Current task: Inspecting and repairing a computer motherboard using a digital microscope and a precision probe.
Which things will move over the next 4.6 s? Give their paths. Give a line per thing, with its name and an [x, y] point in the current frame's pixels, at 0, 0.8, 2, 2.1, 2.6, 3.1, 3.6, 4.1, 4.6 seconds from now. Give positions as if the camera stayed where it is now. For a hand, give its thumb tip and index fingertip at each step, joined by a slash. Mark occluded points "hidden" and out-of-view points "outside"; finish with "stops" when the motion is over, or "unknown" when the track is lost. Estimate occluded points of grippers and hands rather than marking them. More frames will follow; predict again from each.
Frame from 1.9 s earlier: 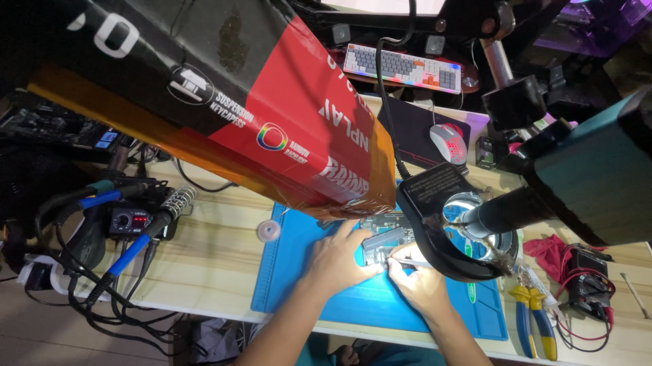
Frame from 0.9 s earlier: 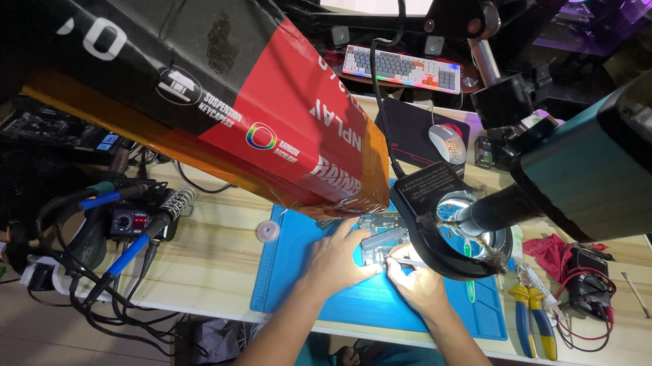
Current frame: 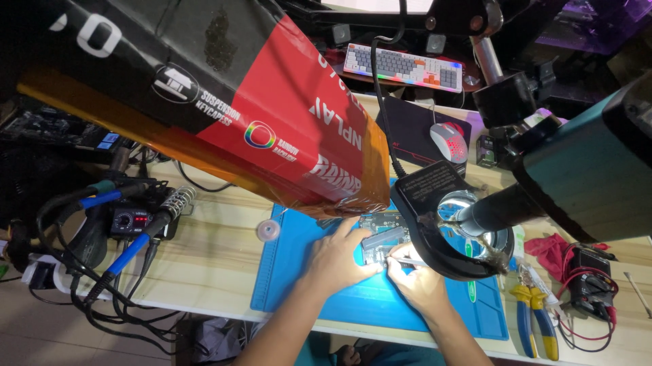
silver precision craft knife: [415, 262] [416, 262] [416, 262] [416, 262] [417, 261] [416, 262] [418, 263] [418, 263] [453, 283]
right hand: [391, 259]/[393, 261] [391, 259]/[393, 260] [392, 259]/[395, 262] [393, 259]/[395, 261] [394, 258]/[396, 260] [394, 258]/[396, 260] [395, 258]/[395, 260] [396, 258]/[396, 261] [424, 260]/[419, 251]

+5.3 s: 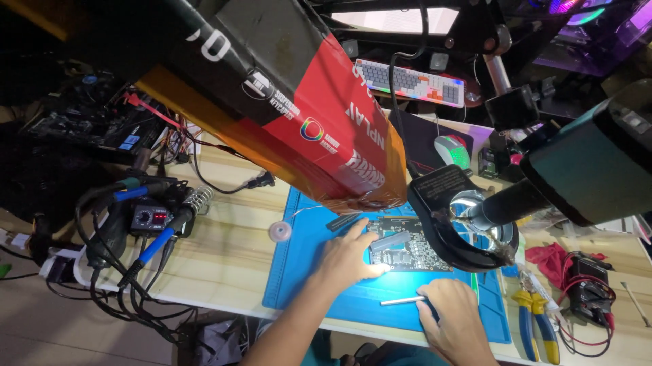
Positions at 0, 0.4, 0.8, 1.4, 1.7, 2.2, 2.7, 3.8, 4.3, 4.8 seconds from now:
left hand: [385, 271]/[376, 236] [384, 272]/[376, 236] [385, 271]/[376, 237] [385, 273]/[375, 237] [385, 273]/[375, 237] [385, 272]/[376, 237] [386, 273]/[377, 238] [385, 274]/[377, 240] [386, 264]/[379, 235] [356, 232]/[357, 241]
right hand: [419, 302]/[418, 297] [422, 305]/[421, 293] [534, 264]/[532, 243] [494, 231]/[528, 180] [486, 226]/[504, 194] [485, 226]/[507, 192] [487, 227]/[507, 192] [524, 281]/[522, 268] [607, 208]/[608, 201] [581, 201]/[576, 198]

